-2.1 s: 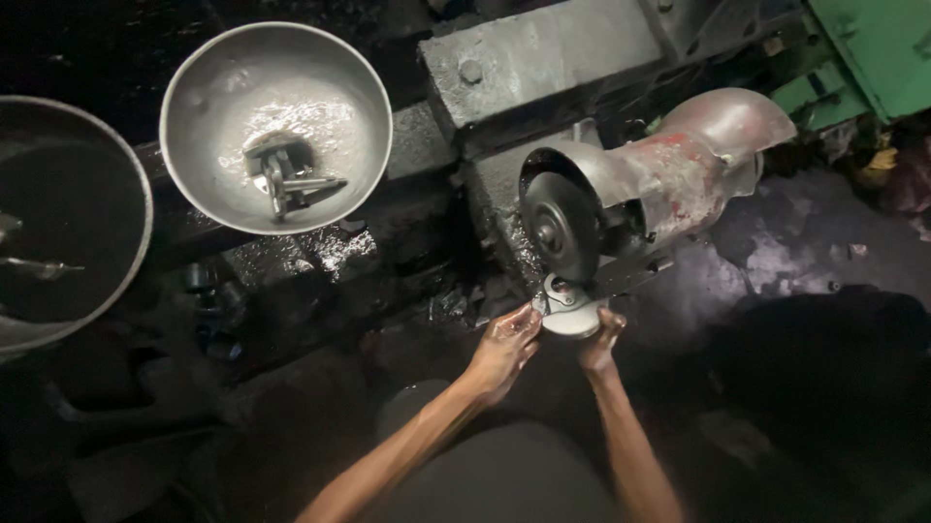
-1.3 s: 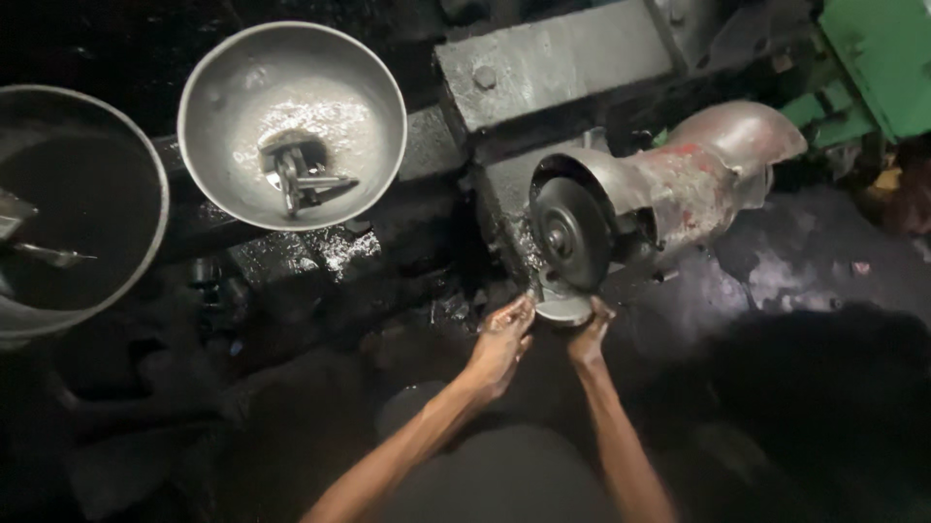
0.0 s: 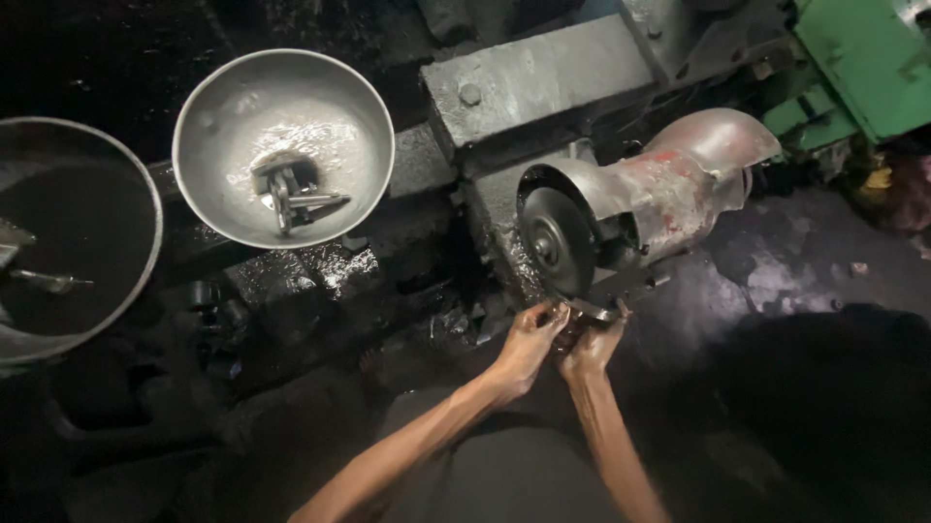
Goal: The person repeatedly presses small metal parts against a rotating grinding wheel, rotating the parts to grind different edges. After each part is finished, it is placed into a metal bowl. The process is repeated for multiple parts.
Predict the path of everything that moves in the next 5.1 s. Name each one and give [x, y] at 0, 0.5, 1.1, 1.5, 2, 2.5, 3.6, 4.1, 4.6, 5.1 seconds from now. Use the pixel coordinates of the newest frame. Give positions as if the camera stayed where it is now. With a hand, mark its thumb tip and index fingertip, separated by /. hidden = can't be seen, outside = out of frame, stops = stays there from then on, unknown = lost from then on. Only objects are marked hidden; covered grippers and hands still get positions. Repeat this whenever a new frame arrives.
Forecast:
metal crankshaft half (disc with shaft): [588, 314] [595, 325] [587, 307] [595, 331] [590, 318] [587, 317] [575, 314] [575, 315] [563, 340] [515, 307]
left hand: [564, 310]/[571, 308] [556, 334]/[570, 330] [567, 322]/[576, 324] [547, 342]/[568, 335] [555, 335]/[556, 332] [560, 337]/[575, 341] [556, 336]/[567, 343] [550, 320]/[553, 314] [537, 350]/[529, 312] [491, 329]/[496, 315]
right hand: [618, 303]/[578, 300] [595, 338]/[608, 310] [630, 295]/[583, 297] [641, 316]/[610, 304] [564, 346]/[573, 317] [569, 343]/[580, 312] [568, 341]/[586, 303] [600, 318]/[574, 296] [602, 332]/[561, 318] [520, 326]/[530, 337]

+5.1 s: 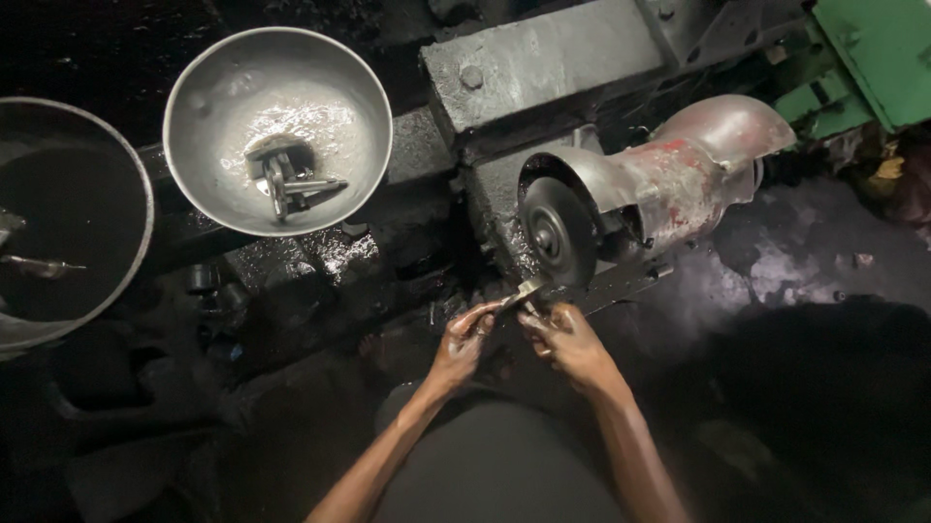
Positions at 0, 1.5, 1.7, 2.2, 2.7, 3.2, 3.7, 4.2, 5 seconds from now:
metal crankshaft half (disc with shaft): [519, 298] [515, 284] [520, 286] [518, 280] [525, 285] [513, 278] [516, 281] [507, 284] [512, 274]
left hand: [495, 319]/[500, 305] [498, 290]/[499, 285] [513, 275]/[512, 272] [505, 287]/[502, 277] [517, 287]/[517, 279] [494, 295]/[491, 282] [501, 294]/[495, 280] [492, 303]/[489, 284] [491, 294]/[486, 279]
right hand: [523, 317]/[533, 329] [524, 299]/[533, 310] [525, 300]/[527, 308] [528, 290]/[536, 301] [523, 306]/[532, 316] [527, 291]/[537, 305] [528, 298]/[541, 315] [518, 304]/[526, 311] [517, 299]/[531, 314]

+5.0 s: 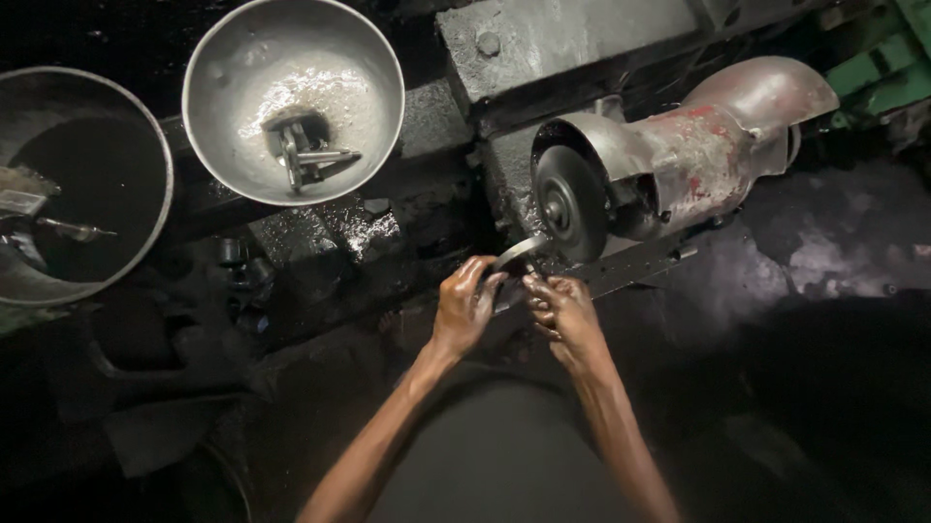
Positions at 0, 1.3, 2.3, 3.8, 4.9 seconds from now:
metal crankshaft half (disc with shaft): [522, 256] [526, 269] [538, 277] [583, 304] [583, 285]
left hand: [500, 275]/[496, 260] [524, 258]/[520, 247] [534, 263]/[528, 244] [552, 312]/[553, 292] [537, 282]/[557, 277]
right hand: [528, 282]/[542, 296] [533, 283]/[547, 298] [540, 299]/[542, 304] [573, 322]/[575, 308] [565, 293]/[571, 279]

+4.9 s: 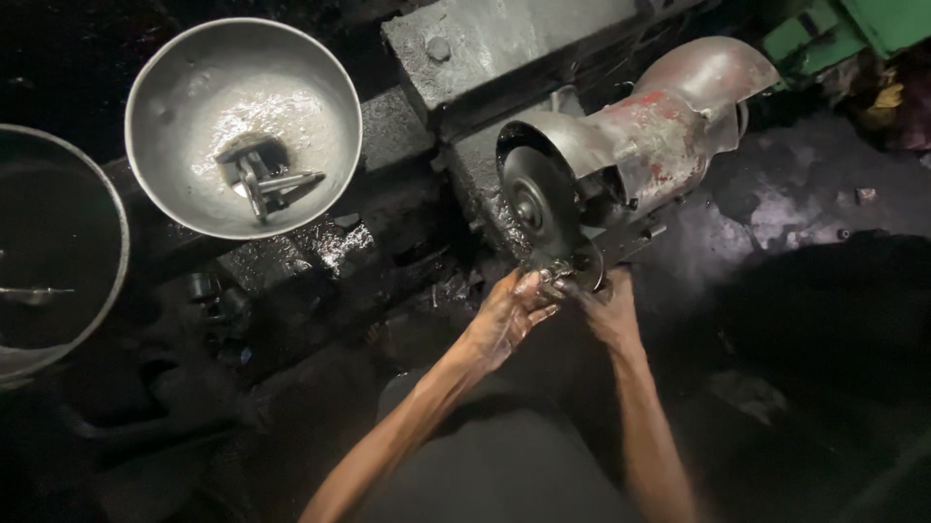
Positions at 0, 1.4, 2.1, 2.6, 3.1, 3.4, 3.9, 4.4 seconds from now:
metal crankshaft half (disc with shaft): [576, 275] [584, 268] [583, 259] [543, 285] [592, 257] stops
left hand: [529, 278]/[549, 270] [506, 261]/[575, 270] [511, 255]/[579, 265] [516, 315]/[529, 269] [540, 257]/[562, 262] [551, 261]/[569, 267] [546, 269]/[568, 267] [519, 261]/[569, 265]
right hand: [559, 284]/[564, 269] [564, 278]/[576, 279] [569, 275]/[578, 266] [543, 310]/[549, 298] [576, 270]/[584, 265] [584, 274]/[589, 272] [583, 273]/[588, 273] [586, 274]/[591, 262]

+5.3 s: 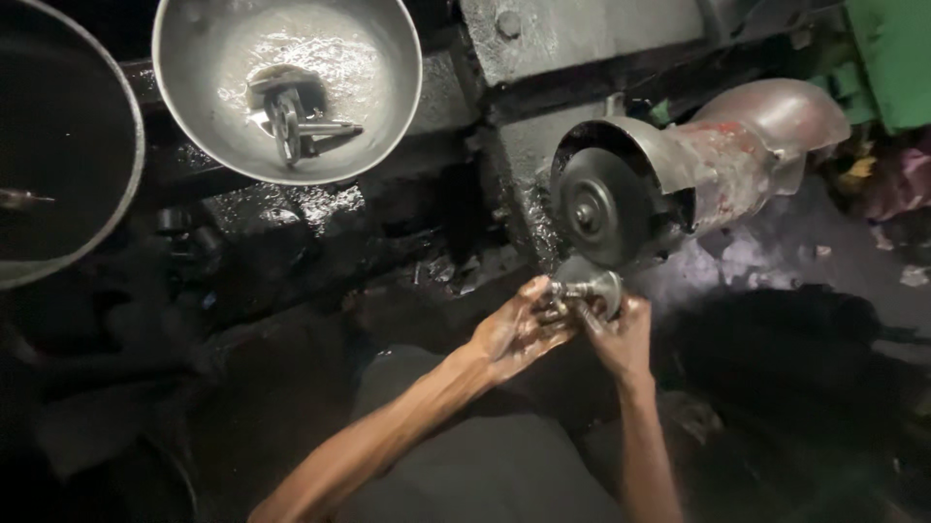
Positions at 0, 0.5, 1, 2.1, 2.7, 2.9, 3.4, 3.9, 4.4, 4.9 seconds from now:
metal crankshaft half (disc with shaft): [588, 289] [606, 292] [603, 290] [611, 290] [610, 297] [616, 295] [617, 279] [588, 317] [584, 293] [605, 292]
left hand: [535, 279]/[566, 288] [561, 290]/[581, 285] [567, 282]/[585, 287] [555, 272]/[594, 292] [563, 289]/[586, 294] [556, 286]/[590, 290] [551, 269]/[602, 281] [574, 340]/[576, 299] [543, 282]/[568, 287] [532, 264]/[594, 290]
right hand: [577, 302]/[582, 294] [575, 298]/[584, 292] [580, 299]/[588, 287] [582, 289]/[592, 285] [591, 301]/[600, 293] [594, 301]/[609, 292] [589, 287]/[615, 278] [572, 331]/[585, 302] [565, 299]/[587, 277] [570, 296]/[600, 273]

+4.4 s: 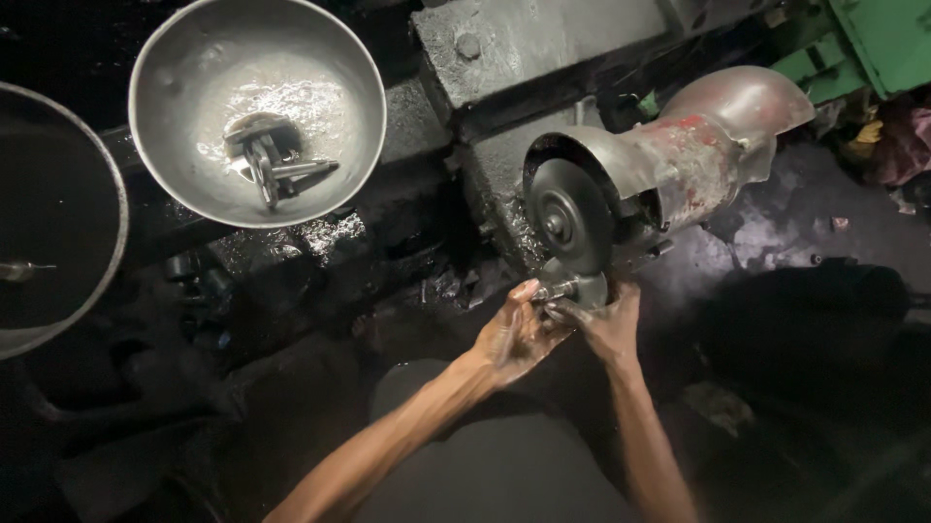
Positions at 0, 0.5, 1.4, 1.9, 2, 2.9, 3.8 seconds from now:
metal crankshaft half (disc with shaft): [575, 288] [594, 285] [603, 304] [588, 288] [583, 291] [566, 298] [586, 298]
left hand: [530, 283]/[559, 284] [516, 267]/[584, 284] [542, 295]/[570, 297] [505, 270]/[581, 287] [505, 260]/[578, 283] [509, 280]/[550, 294] [523, 253]/[570, 275]
right hand: [557, 296]/[577, 271] [560, 293]/[588, 265] [574, 313]/[588, 295] [560, 297]/[587, 272] [555, 297]/[581, 273] [549, 306]/[561, 291] [574, 307]/[593, 284]

